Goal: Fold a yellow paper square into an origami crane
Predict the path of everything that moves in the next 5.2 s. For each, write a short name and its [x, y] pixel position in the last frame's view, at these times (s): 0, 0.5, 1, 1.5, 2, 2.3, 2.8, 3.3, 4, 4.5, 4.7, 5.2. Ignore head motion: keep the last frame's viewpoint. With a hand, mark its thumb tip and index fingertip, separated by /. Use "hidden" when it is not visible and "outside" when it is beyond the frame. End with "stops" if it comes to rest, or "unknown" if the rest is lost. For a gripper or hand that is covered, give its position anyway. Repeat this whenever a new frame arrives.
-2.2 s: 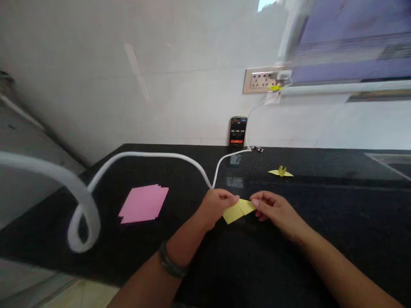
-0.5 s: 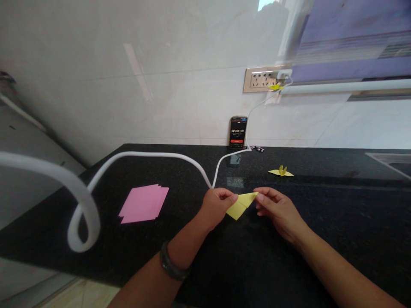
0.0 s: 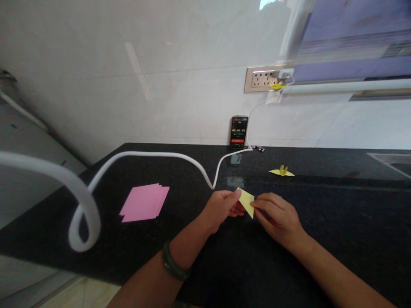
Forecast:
yellow folded paper square: [247, 202] [246, 207] [242, 210] [238, 210] [236, 210] [236, 210] [236, 213] [240, 213] [241, 217] [240, 213] [236, 205] [240, 207]
left hand: [240, 191]/[245, 203] [245, 205]/[245, 210] [243, 200]/[245, 206] [238, 199]/[243, 203] [238, 199]/[242, 203] [238, 198]/[241, 204] [241, 199]/[238, 204] [244, 201]/[243, 206] [245, 204]/[243, 208] [242, 200]/[240, 205] [236, 194]/[235, 198] [238, 195]/[236, 199]
right hand: [258, 210]/[250, 206] [256, 199]/[251, 193] [256, 207]/[246, 196] [255, 214]/[240, 205] [251, 217]/[238, 206] [251, 217]/[238, 206] [250, 217]/[237, 207] [248, 207]/[244, 206] [247, 208]/[245, 212] [254, 210]/[251, 216] [258, 207]/[256, 212] [263, 207]/[260, 212]

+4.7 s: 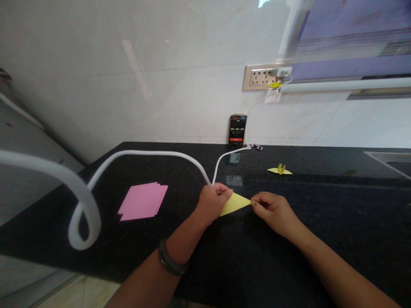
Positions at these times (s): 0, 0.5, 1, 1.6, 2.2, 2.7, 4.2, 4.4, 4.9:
yellow folded paper square: [234, 203] [238, 204] [240, 212] [243, 213] [242, 217] [237, 204] [257, 202] [256, 204] [254, 207]
left hand: [234, 192]/[233, 196] [236, 193]/[235, 197] [243, 200]/[242, 203] [242, 202]/[241, 205] [244, 205]/[244, 208] [233, 193]/[232, 195] [240, 204]/[242, 210] [240, 199]/[242, 197] [246, 207]/[240, 214]
right hand: [256, 204]/[253, 209] [261, 204]/[257, 210] [248, 204]/[246, 210] [246, 207]/[252, 217] [247, 207]/[242, 212] [261, 195]/[257, 198] [265, 191]/[263, 195] [262, 193]/[260, 198] [257, 197]/[255, 201]

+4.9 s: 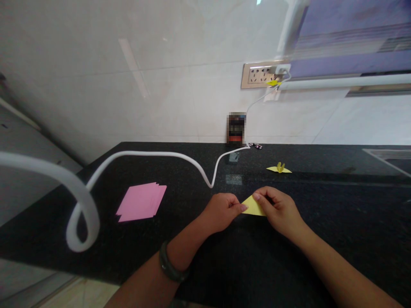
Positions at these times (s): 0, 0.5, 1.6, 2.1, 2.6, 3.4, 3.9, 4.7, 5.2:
yellow folded paper square: [253, 206] [247, 213] [247, 202] [238, 197] [244, 198] stops
left hand: [246, 206]/[240, 213] [246, 207]/[246, 209] [240, 192]/[241, 199] [231, 186]/[231, 195] [236, 192]/[236, 198] [239, 195]/[238, 204] stops
right hand: [257, 196]/[254, 201] [249, 203]/[246, 207] [244, 205]/[247, 207] [251, 197]/[250, 202] [248, 202]/[249, 207] stops

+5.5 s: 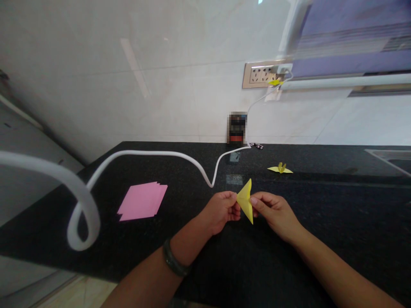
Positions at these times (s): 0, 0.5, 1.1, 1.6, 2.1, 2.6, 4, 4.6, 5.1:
yellow folded paper square: [245, 200] [256, 204] [256, 211] [251, 202] [256, 201] [256, 205] [252, 201] stops
left hand: [238, 195]/[239, 203] [244, 199]/[248, 203] [248, 200]/[250, 213] [241, 194]/[244, 205] [248, 201]/[247, 208] [254, 210]/[253, 217] [253, 207]/[253, 215] [253, 207]/[251, 218] [251, 204]/[250, 216]
right hand: [251, 200]/[248, 206] [250, 205]/[251, 204] [253, 209]/[250, 206] [250, 205]/[249, 192] [253, 200]/[254, 199] [262, 190]/[254, 196] [254, 197]/[250, 202] [254, 198]/[251, 205] [253, 199]/[251, 206]

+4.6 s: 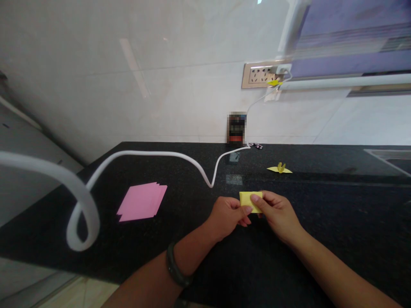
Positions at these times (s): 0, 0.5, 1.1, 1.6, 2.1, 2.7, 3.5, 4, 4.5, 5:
yellow folded paper square: [251, 202] [250, 203] [250, 204] [250, 206] [246, 193] [244, 192] [249, 205] [248, 209] stops
left hand: [253, 207]/[251, 218] [251, 204]/[250, 217] [246, 200]/[242, 216] [242, 195]/[243, 210] [251, 203]/[250, 208] [247, 201]/[247, 203] [248, 202]/[247, 204] [242, 214]/[240, 210] [252, 241]/[247, 211] [252, 241]/[247, 211]
right hand: [254, 198]/[251, 205] [253, 199]/[251, 206] [252, 201]/[251, 208] [251, 201]/[252, 211] [247, 205]/[246, 202] [264, 188]/[263, 195] [253, 199]/[251, 199] [250, 204]/[246, 200] [257, 196]/[253, 194] [258, 206]/[252, 206]

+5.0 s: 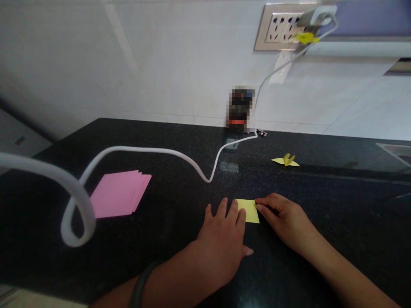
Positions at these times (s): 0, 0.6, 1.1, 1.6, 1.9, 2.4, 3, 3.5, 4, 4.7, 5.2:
yellow folded paper square: [248, 210] [247, 211] [246, 211] [248, 211] [249, 214] [248, 214] [246, 214] [248, 210] [254, 218] [254, 218] [251, 213]
left hand: [252, 250]/[247, 212] [250, 250]/[247, 212] [246, 250]/[247, 212] [246, 250]/[246, 211] [246, 251]/[244, 208] [246, 251]/[244, 209] [247, 249]/[241, 206] [255, 214]/[243, 191] [257, 213]/[261, 212] [256, 214]/[263, 216] [253, 210]/[260, 207]
right hand: [261, 207]/[253, 205] [256, 210]/[245, 205] [256, 212]/[246, 208] [256, 208]/[253, 210] [256, 210]/[246, 207] [255, 210]/[250, 212] [254, 208]/[252, 211] [262, 212]/[259, 214] [261, 214]/[260, 210] [261, 215]/[260, 214] [266, 218]/[252, 208]

